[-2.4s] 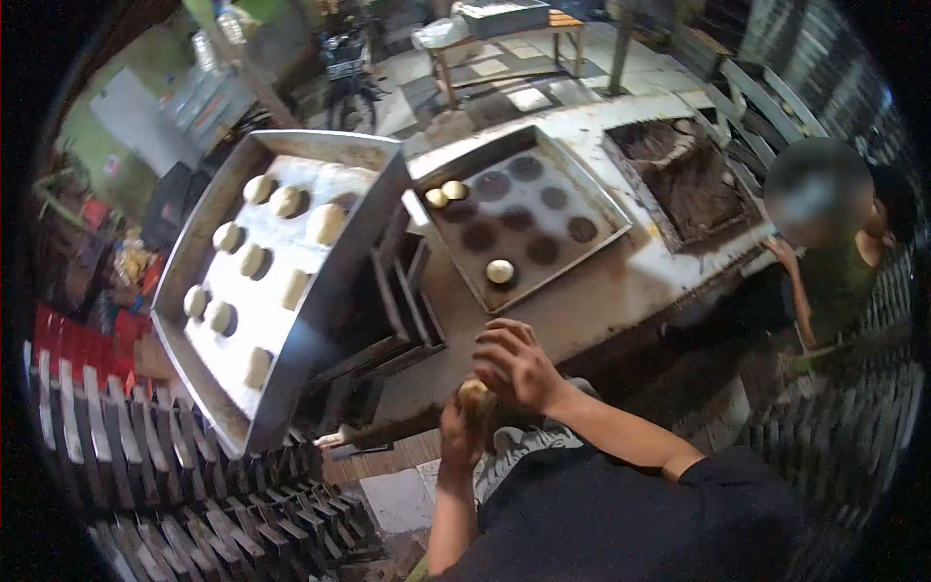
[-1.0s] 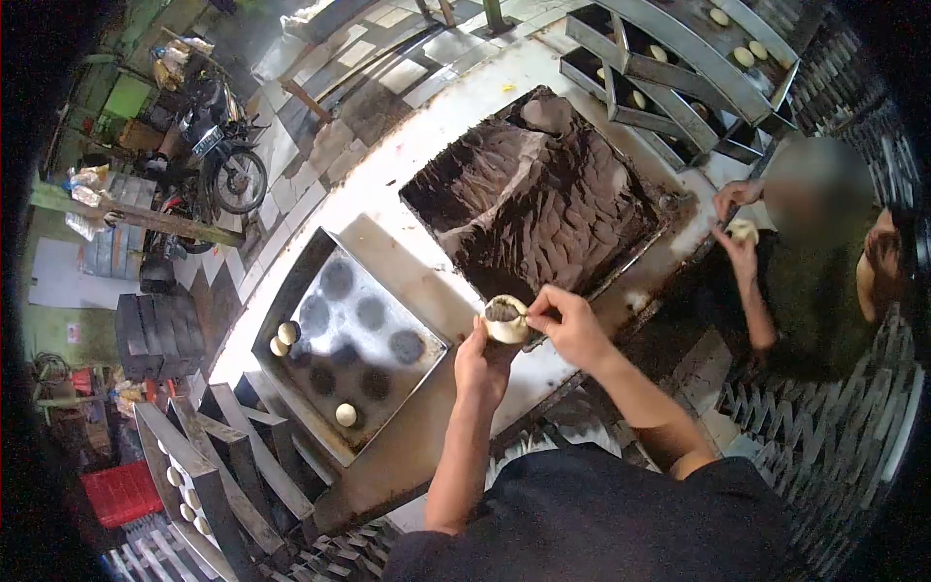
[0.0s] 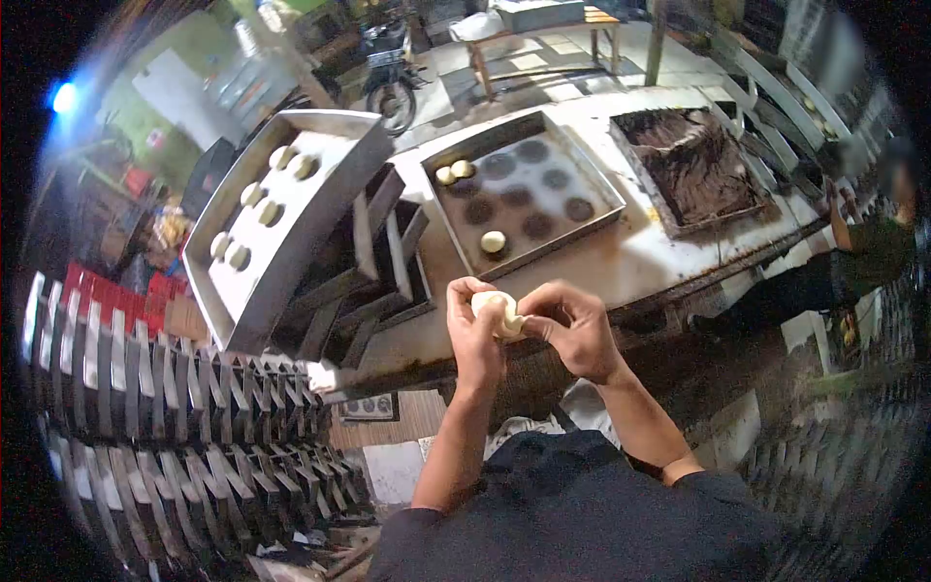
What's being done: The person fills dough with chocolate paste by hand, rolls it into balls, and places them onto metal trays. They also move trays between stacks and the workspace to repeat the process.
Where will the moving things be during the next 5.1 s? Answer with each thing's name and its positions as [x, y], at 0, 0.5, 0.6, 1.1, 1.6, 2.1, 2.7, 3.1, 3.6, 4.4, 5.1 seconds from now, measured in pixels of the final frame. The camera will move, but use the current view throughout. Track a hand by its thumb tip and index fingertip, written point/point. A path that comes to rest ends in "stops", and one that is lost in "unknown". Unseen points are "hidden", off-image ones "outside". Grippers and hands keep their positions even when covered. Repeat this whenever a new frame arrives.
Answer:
pale dough ball: [496, 313] hidden hidden hidden hidden [581, 230] [538, 223] stops
pale dough ball: [463, 169] [463, 169] [463, 169] [463, 169] [470, 163] [482, 344] [496, 302] [631, 248] [646, 210] [656, 197] [455, 344]
left hand: [501, 295]/[495, 285] [522, 305]/[528, 311] [542, 294]/[547, 297] [519, 192]/[512, 184] [476, 161]/[466, 163] [473, 336]/[484, 330] [509, 300]/[517, 309] [628, 236]/[636, 247] [647, 196]/[651, 204] [644, 179]/[654, 186] [461, 339]/[454, 328]
right hand: [528, 317]/[522, 298] [536, 318]/[534, 297] [547, 310]/[541, 297] [610, 278]/[608, 271] [618, 252]/[617, 244] [571, 224]/[579, 207] [498, 287]/[505, 279] [709, 244]/[723, 236] [698, 199]/[697, 196] [716, 234]/[718, 230] [473, 344]/[470, 327]

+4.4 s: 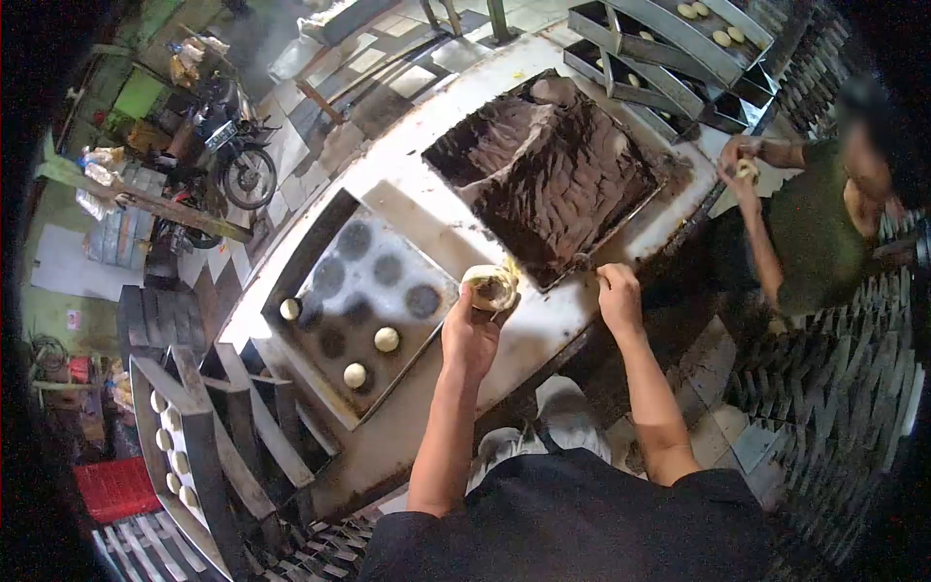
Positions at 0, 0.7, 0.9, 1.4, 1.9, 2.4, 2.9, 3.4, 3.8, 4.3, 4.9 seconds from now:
pale dough ball: [490, 288] [344, 556] [345, 560] hidden hidden hidden [407, 306] [419, 298] stops
pale dough ball: [289, 308] [289, 308] [289, 308] [289, 308] [289, 308] [300, 301] [396, 494] [423, 448] [457, 392] [466, 312] [522, 258]
small chocolate-coated spoon: [580, 268] [582, 294] [582, 294] [582, 294] [582, 294] [582, 294] [582, 294] [582, 294] [578, 287] [573, 277] [565, 263]
left hand: [461, 285]/[482, 275] [342, 562]/[335, 552] [337, 572]/[333, 559] [421, 475]/[417, 457] [314, 317]/[299, 312] [303, 302]/[301, 305] [387, 490]/[400, 484] [406, 470]/[418, 467] [450, 394]/[467, 383] [464, 306]/[475, 304] [495, 251]/[519, 248]
right hand: [597, 277]/[598, 272] [351, 564]/[341, 556] [354, 568]/[341, 561] [424, 470]/[418, 459] [473, 350]/[471, 340] [497, 358]/[491, 352] [394, 324]/[394, 299] [382, 489]/[377, 479] [563, 300]/[579, 288] [578, 213]/[578, 213] [578, 272]/[583, 269]

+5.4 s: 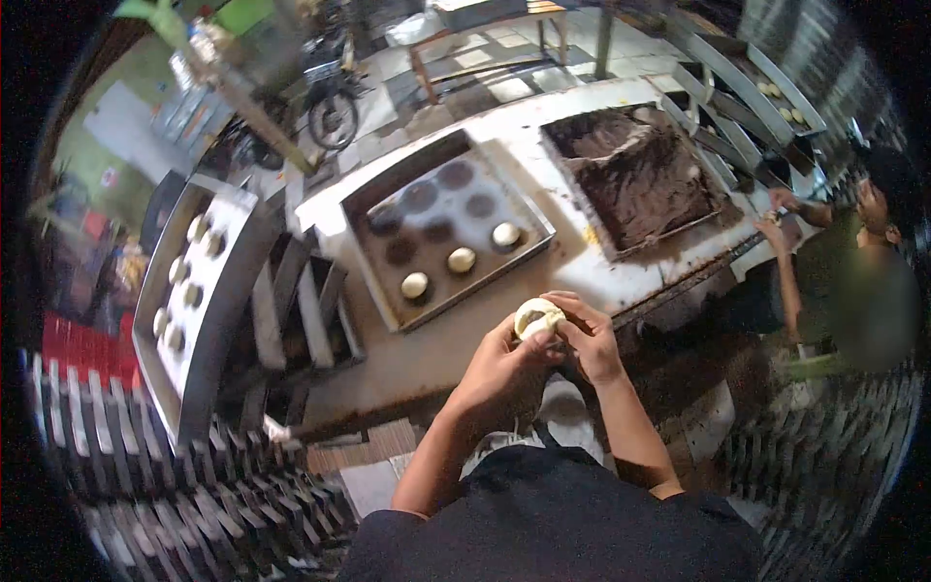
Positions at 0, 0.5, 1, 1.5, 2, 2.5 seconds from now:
pale dough ball: [537, 319] [389, 475] hidden hidden hidden [476, 195]
left hand: [553, 340]/[554, 317] [408, 486]/[381, 462] [467, 380]/[473, 375] [519, 267]/[523, 256] [537, 243]/[541, 236] [429, 347]/[432, 338]
right hand: [554, 324]/[547, 299] [412, 460]/[413, 448] [473, 388]/[458, 384] [541, 301]/[541, 288] [541, 304]/[538, 289] [479, 205]/[477, 180]

